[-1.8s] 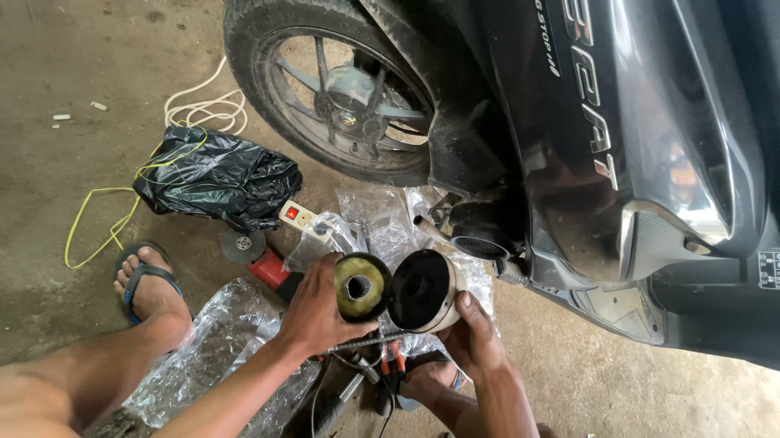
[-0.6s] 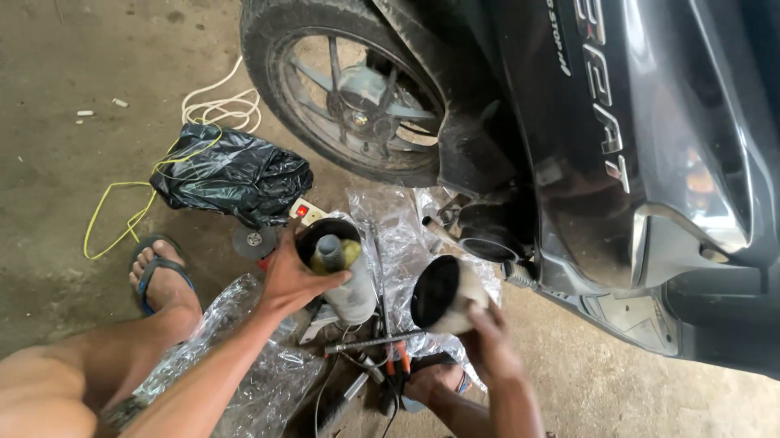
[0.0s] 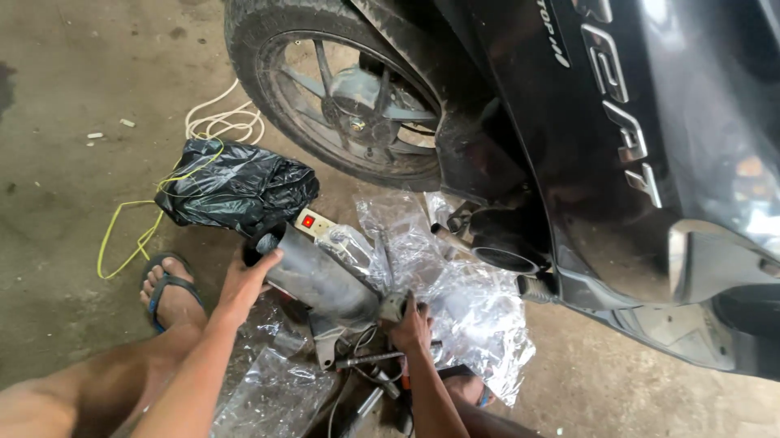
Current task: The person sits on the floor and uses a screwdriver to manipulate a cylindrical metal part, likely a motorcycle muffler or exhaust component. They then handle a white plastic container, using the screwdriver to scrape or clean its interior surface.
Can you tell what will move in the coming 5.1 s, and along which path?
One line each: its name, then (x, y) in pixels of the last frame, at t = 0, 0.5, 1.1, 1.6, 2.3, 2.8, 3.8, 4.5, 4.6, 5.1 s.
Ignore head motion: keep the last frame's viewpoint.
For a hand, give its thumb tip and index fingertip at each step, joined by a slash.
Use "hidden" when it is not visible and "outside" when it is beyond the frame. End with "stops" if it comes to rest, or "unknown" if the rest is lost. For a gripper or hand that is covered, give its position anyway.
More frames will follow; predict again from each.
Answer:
grey cylindrical muffler body: (317, 277) (325, 268) (334, 332) stops
whitish muffler end cap: (396, 308) (397, 314) (426, 389) stops
left hand: (287, 245)/(249, 246) (280, 224)/(249, 238) (285, 239)/(259, 237) outside outside outside outside outside outside outside
right hand: (377, 326)/(410, 290) (386, 317)/(404, 294) (346, 263)/(349, 246) outside outside outside/(379, 425) outside outside outside outside

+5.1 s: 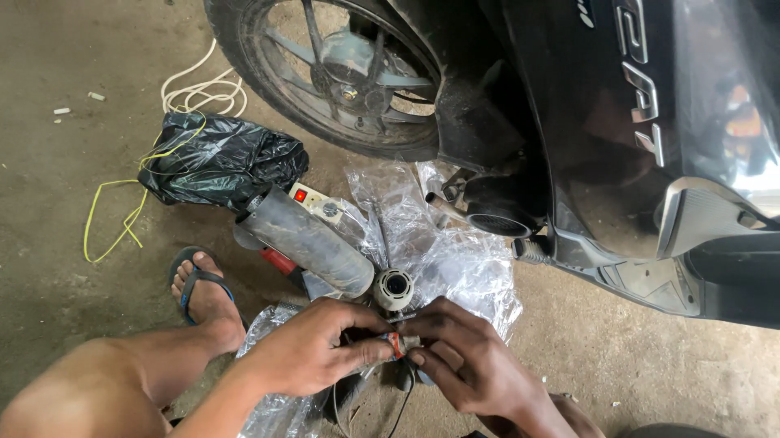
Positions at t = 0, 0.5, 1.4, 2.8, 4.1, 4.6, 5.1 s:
small sealant tube with red band: (385, 344) (387, 334) (389, 323) (394, 300) (368, 278) stops
left hand: (387, 354)/(381, 350) (387, 347)/(386, 334) (396, 342)/(392, 325) (384, 305)/(380, 302) (372, 287)/(374, 268) stops
right hand: (413, 358)/(404, 338) (419, 342)/(407, 328) (417, 342)/(418, 320) (411, 305)/(418, 302) (324, 341)/(334, 354) (315, 337)/(321, 347) (317, 338)/(321, 345)

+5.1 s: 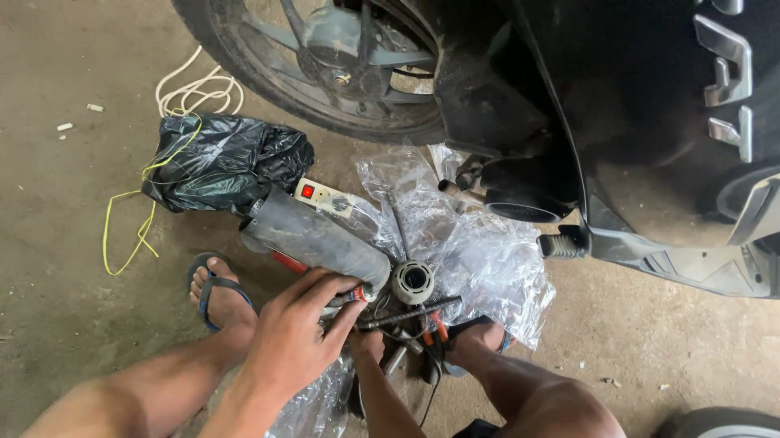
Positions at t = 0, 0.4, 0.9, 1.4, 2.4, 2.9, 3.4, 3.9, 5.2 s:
small sealant tube with red band: (350, 296) (340, 287) (307, 288) (345, 335) (340, 353) (347, 329) (349, 323) (356, 336) (360, 307)
red-handled screwdriver: hidden (337, 367) (364, 315) (465, 315) (462, 358) (448, 385) (456, 357) (472, 348) (464, 326)
left hand: (358, 307)/(354, 287) (353, 292)/(349, 276) (327, 298)/(329, 282) (353, 359)/(356, 320) (354, 369)/(353, 340) (364, 335)/(348, 311) (365, 330)/(349, 307) (380, 357)/(371, 334) (376, 307)/(358, 268)
right hand: (328, 339)/(333, 345) (330, 364)/(334, 368) (361, 337)/(358, 333) (425, 339)/(424, 328) (417, 369)/(417, 350) (402, 368)/(407, 357) (411, 350)/(414, 342) (424, 355)/(430, 342) (428, 315)/(425, 305)

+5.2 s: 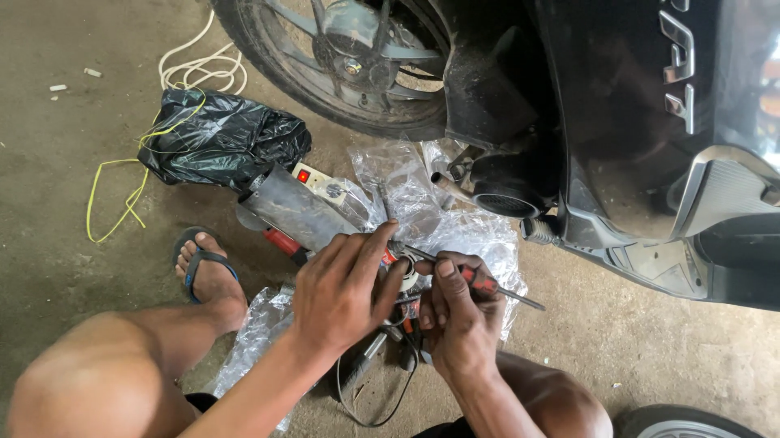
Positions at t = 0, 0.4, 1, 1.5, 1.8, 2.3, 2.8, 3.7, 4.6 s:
small sealant tube with red band: (388, 255) (382, 260) (384, 256) (380, 255) (392, 265) (396, 270) (384, 267) (401, 292) (401, 302)
red-handled screwdriver: (477, 279) (476, 280) (474, 274) (497, 262) (462, 277) (450, 294) (461, 288) (448, 326) (449, 330)
left hand: (400, 258)/(390, 220) (393, 271)/(400, 237) (391, 262)/(391, 231) (398, 264)/(392, 230) (402, 272)/(404, 243) (397, 263)/(402, 255) (398, 277)/(403, 237) (412, 321)/(418, 276) (414, 323)/(403, 312)
right hand: (446, 268)/(442, 260) (444, 274)/(445, 271) (445, 264)/(441, 262) (466, 260)/(457, 254) (415, 272)/(417, 254) (409, 275)/(412, 266) (417, 277)/(414, 260) (405, 320)/(418, 324) (405, 326)/(415, 330)

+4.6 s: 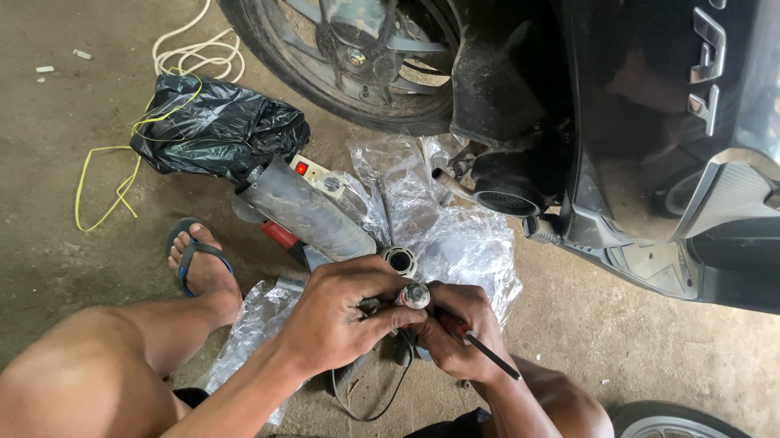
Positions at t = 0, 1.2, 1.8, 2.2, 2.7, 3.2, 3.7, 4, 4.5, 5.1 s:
small sealant tube with red band: (411, 297) (385, 288) (387, 290) (389, 289) (394, 295) (396, 284) (387, 294) (382, 298) (396, 306) (388, 303)
red-handled screwdriver: (456, 326) (473, 263) (504, 269) (483, 278) (471, 288) (471, 278) (483, 294) (534, 314) (517, 311) (513, 348)
left hand: (424, 319)/(412, 308) (399, 294)/(398, 272) (401, 296)/(397, 275) (401, 297)/(394, 277) (396, 303)/(393, 284) (398, 287)/(393, 270) (398, 298)/(396, 280) (394, 304)/(393, 287) (396, 310)/(399, 291) (394, 308)/(396, 294)
right hand: (411, 321)/(421, 325) (480, 260)/(470, 242) (494, 281)/(481, 264) (467, 290)/(458, 275) (449, 304)/(449, 286) (448, 289)/(446, 282) (475, 314)/(481, 279) (509, 319)/(507, 294) (473, 318)/(481, 310) (488, 352)/(481, 332)

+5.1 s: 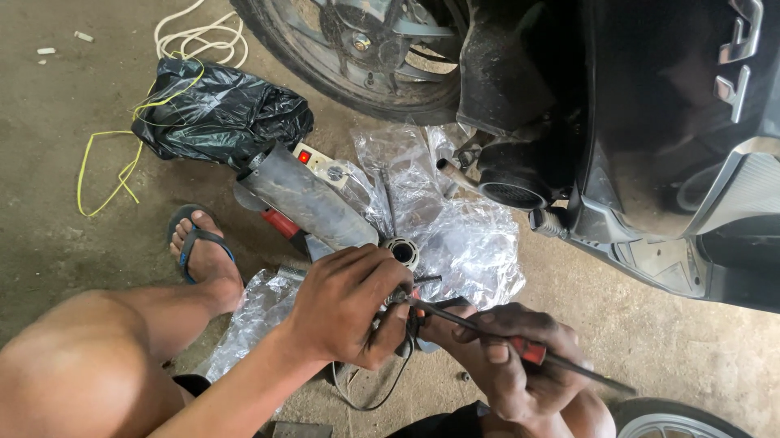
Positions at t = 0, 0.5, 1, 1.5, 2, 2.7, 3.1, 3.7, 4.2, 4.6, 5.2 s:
small sealant tube with red band: (396, 298) (404, 311) (397, 312) (385, 311) (380, 307) (383, 289) (381, 296) (373, 334) (373, 323) (375, 309) (364, 288)
red-handled screwdriver: (522, 347) (518, 315) (506, 308) (493, 340) (481, 348) (477, 324) (475, 335) (462, 379) (449, 373) (443, 351) (509, 294)
left hand: (402, 303)/(404, 289) (407, 317)/(408, 298) (403, 315)/(399, 299) (395, 331)/(383, 310) (397, 314)/(377, 290) (396, 263)/(384, 277) (399, 274)/(389, 279) (380, 339)/(367, 332) (374, 322)/(363, 311) (375, 279)/(374, 292) (387, 264)/(371, 280)
right hand: (496, 350)/(489, 330) (501, 316)/(492, 317) (440, 316)/(467, 300) (456, 349)/(456, 332) (449, 344)/(452, 335) (448, 316)/(447, 306) (453, 305)/(420, 332) (429, 367)/(412, 355) (421, 354)/(407, 351) (429, 324)/(399, 343) (491, 311)/(484, 282)

